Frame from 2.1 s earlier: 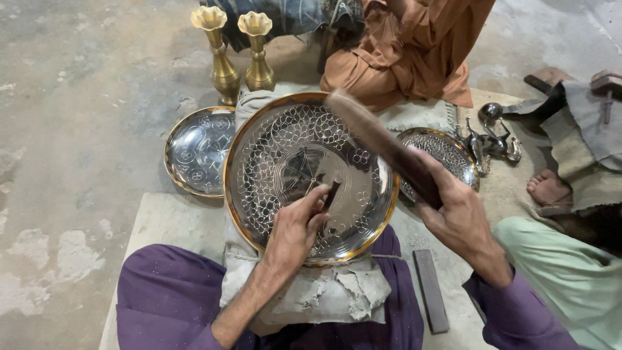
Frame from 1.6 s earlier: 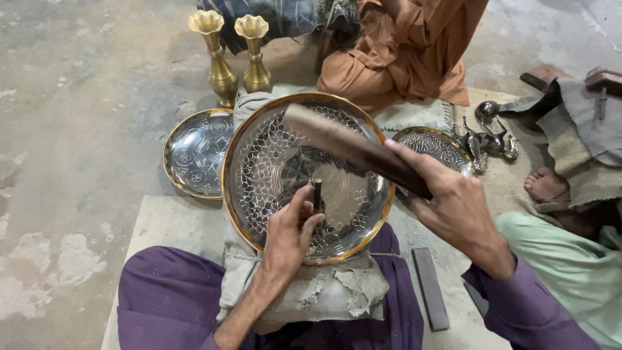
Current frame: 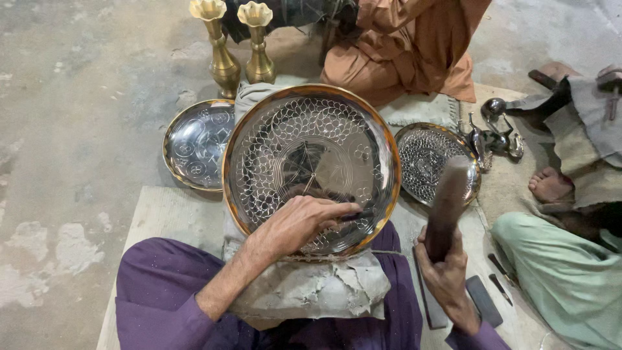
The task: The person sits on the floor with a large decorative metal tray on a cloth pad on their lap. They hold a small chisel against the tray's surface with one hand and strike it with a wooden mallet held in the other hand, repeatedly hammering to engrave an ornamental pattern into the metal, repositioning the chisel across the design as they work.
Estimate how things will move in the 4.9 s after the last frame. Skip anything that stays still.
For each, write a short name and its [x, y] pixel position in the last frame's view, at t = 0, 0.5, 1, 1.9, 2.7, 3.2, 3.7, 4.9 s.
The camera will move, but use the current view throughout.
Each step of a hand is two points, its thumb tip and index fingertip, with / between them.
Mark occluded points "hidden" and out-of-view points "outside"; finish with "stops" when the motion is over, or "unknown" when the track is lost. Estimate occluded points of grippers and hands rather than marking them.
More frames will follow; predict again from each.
wooden mallet stick: [444, 222] [422, 160] [359, 148] [373, 175] [387, 154] [423, 188] [422, 239] [396, 196]
small metal chisel: [348, 216] [329, 198] [317, 198] [314, 200] [326, 201] [345, 209] [352, 224] [336, 208]
left hand: [333, 224]/[358, 205] [325, 216]/[325, 185] [320, 217]/[314, 189] [319, 216]/[312, 191] [326, 220]/[321, 189] [327, 222]/[348, 194] [331, 233]/[360, 212] [325, 224]/[333, 194]
right hand: [420, 239]/[441, 212] [421, 202]/[430, 150] [400, 183]/[381, 126] [405, 194]/[367, 149] [404, 197]/[398, 140] [417, 223]/[420, 186] [414, 253]/[426, 230] [429, 223]/[407, 178]

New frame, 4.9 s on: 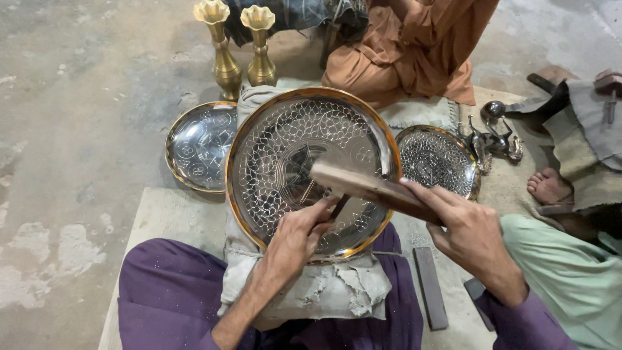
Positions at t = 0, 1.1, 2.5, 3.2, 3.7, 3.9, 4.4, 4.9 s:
wooden mallet stick: [397, 197] [401, 190] [416, 210] [392, 182] [389, 181] [387, 180] [392, 154] [375, 161]
small metal chisel: [337, 209] [321, 211] [323, 206] [318, 210] [320, 209] [322, 208] [326, 211] [327, 210]
left hand: [327, 226]/[334, 196] [327, 224]/[320, 199] [326, 227]/[320, 195] [326, 227]/[315, 198] [325, 227]/[316, 197] [326, 228]/[318, 199] stops
right hand: [429, 224]/[407, 180] [422, 201]/[390, 165] [438, 238]/[428, 198] [399, 199]/[372, 157] [396, 194]/[369, 161] [401, 196]/[375, 160] [424, 189]/[403, 134] [403, 189]/[386, 143]

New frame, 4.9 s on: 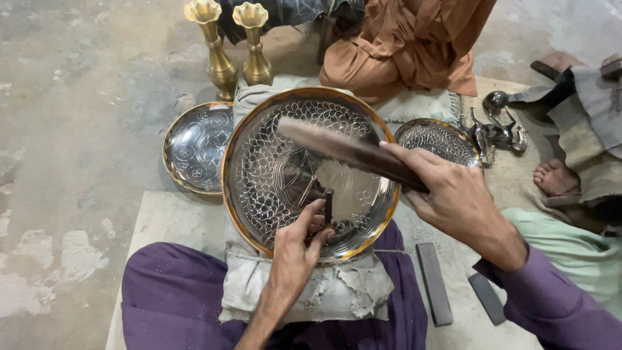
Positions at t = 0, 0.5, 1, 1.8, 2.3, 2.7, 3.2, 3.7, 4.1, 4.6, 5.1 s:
wooden mallet stick: [374, 159] [367, 159] [358, 159] [383, 176] [384, 168] [391, 169] [412, 196] [439, 254] [441, 228] [387, 173] [399, 167]
small metal chisel: [328, 209] [322, 209] [311, 215] [313, 217] [321, 210] [327, 207] [350, 218] [367, 243] [323, 209] [320, 212] [315, 217]
left hand: [328, 231]/[322, 201] [326, 232]/[316, 203] [326, 232]/[311, 209] [327, 230]/[310, 209] [330, 229]/[319, 200] [330, 232]/[325, 202] [340, 238]/[349, 206] [346, 255]/[370, 234] [327, 229]/[319, 194] [330, 232]/[315, 201] [332, 234]/[313, 211]
right hand: [403, 186]/[384, 140] [395, 180]/[370, 138] [385, 175]/[357, 131] [396, 182]/[355, 156] [409, 186]/[371, 145] [414, 188]/[390, 143] [439, 228]/[428, 182] [437, 261]/[453, 241] [445, 251]/[450, 220] [411, 198]/[398, 151] [411, 174]/[378, 153]

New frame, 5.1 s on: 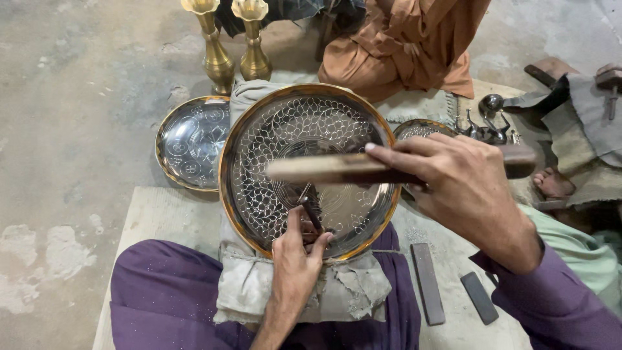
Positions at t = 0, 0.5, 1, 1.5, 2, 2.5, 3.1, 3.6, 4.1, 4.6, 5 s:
wooden mallet stick: [398, 167] [408, 172] [410, 173] [416, 185] [473, 244] [444, 248] [440, 231] [464, 234] [443, 250] [451, 262] [415, 189]
small metal chisel: [312, 216] [312, 216] [319, 213] [348, 213] [355, 221] [341, 216] [348, 219] [350, 224] [362, 232] [268, 211] [240, 242]
left hand: [329, 233]/[310, 210] [329, 232]/[306, 207] [330, 230]/[317, 207] [341, 235]/[345, 201] [346, 240]/[362, 206] [341, 239]/[340, 202] [342, 240]/[351, 211] [341, 243]/[353, 209] [341, 246]/[369, 218] [272, 231]/[266, 198] [249, 264]/[236, 229]
right hand: [411, 175]/[378, 152] [414, 184]/[379, 156] [405, 183]/[378, 159] [439, 219]/[422, 167] [447, 260]/[465, 240] [442, 268]/[446, 228] [450, 255]/[429, 205] [457, 253]/[472, 211] [454, 273]/[452, 237] [428, 278]/[437, 264] [394, 206]/[403, 196]

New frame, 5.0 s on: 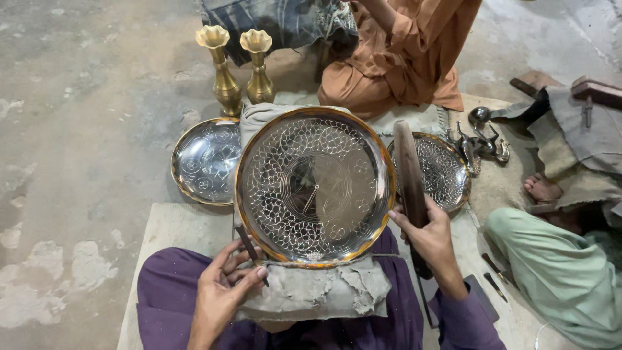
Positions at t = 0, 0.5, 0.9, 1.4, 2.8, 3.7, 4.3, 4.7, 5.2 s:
wooden mallet stick: [412, 196] [404, 206] [459, 231] [372, 239] [386, 220] [380, 203] [364, 195] [378, 206] [392, 224]
small metal chisel: [250, 252] [249, 234] [256, 234] [260, 229] [293, 229] [290, 234] [288, 232] [292, 234] [310, 230]
left hand: [259, 272]/[246, 239] [260, 254]/[241, 222] [270, 253]/[252, 223] [272, 246]/[257, 219] [300, 247]/[291, 219] [295, 248]/[284, 220] [297, 247]/[283, 220] [296, 248]/[285, 219] [304, 248]/[306, 218]
right hand: [393, 214]/[401, 204] [386, 228]/[395, 214] [409, 254]/[424, 236] [368, 294]/[360, 259] [377, 262]/[391, 229] [383, 213]/[351, 186] [384, 216]/[355, 173] [385, 218]/[350, 187] [403, 245]/[379, 204]

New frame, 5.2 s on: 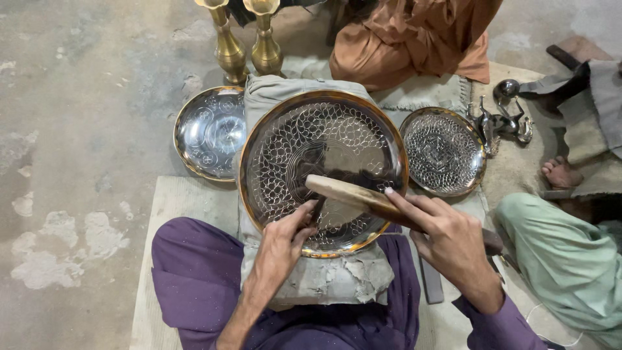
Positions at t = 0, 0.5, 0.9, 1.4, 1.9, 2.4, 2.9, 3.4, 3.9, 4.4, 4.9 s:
wooden mallet stick: [400, 211] [409, 240] [480, 249] [417, 201] [385, 175] [368, 163] [408, 166] [430, 207] [428, 214] [425, 173] [375, 169]
small metal chisel: [316, 211] [323, 212] [302, 191] [315, 191] [314, 192] [319, 188] [337, 189] [354, 199] [331, 182] [343, 189] [327, 189]
left hand: [309, 228]/[312, 198] [313, 226]/[323, 197] [312, 208]/[296, 177] [326, 201]/[315, 181] [326, 202]/[314, 185] [327, 202]/[319, 179] [333, 202]/[336, 177] [342, 212]/[359, 188] [331, 200]/[333, 170] [335, 204]/[343, 174] [332, 204]/[327, 177]
right hand: [410, 231]/[388, 190] [419, 260]/[410, 218] [396, 255]/[411, 241] [419, 230]/[435, 191] [417, 184]/[381, 150] [409, 184]/[387, 139] [427, 204]/[425, 157] [424, 234]/[444, 201] [419, 244]/[435, 213] [425, 211]/[449, 174] [424, 193]/[405, 152]

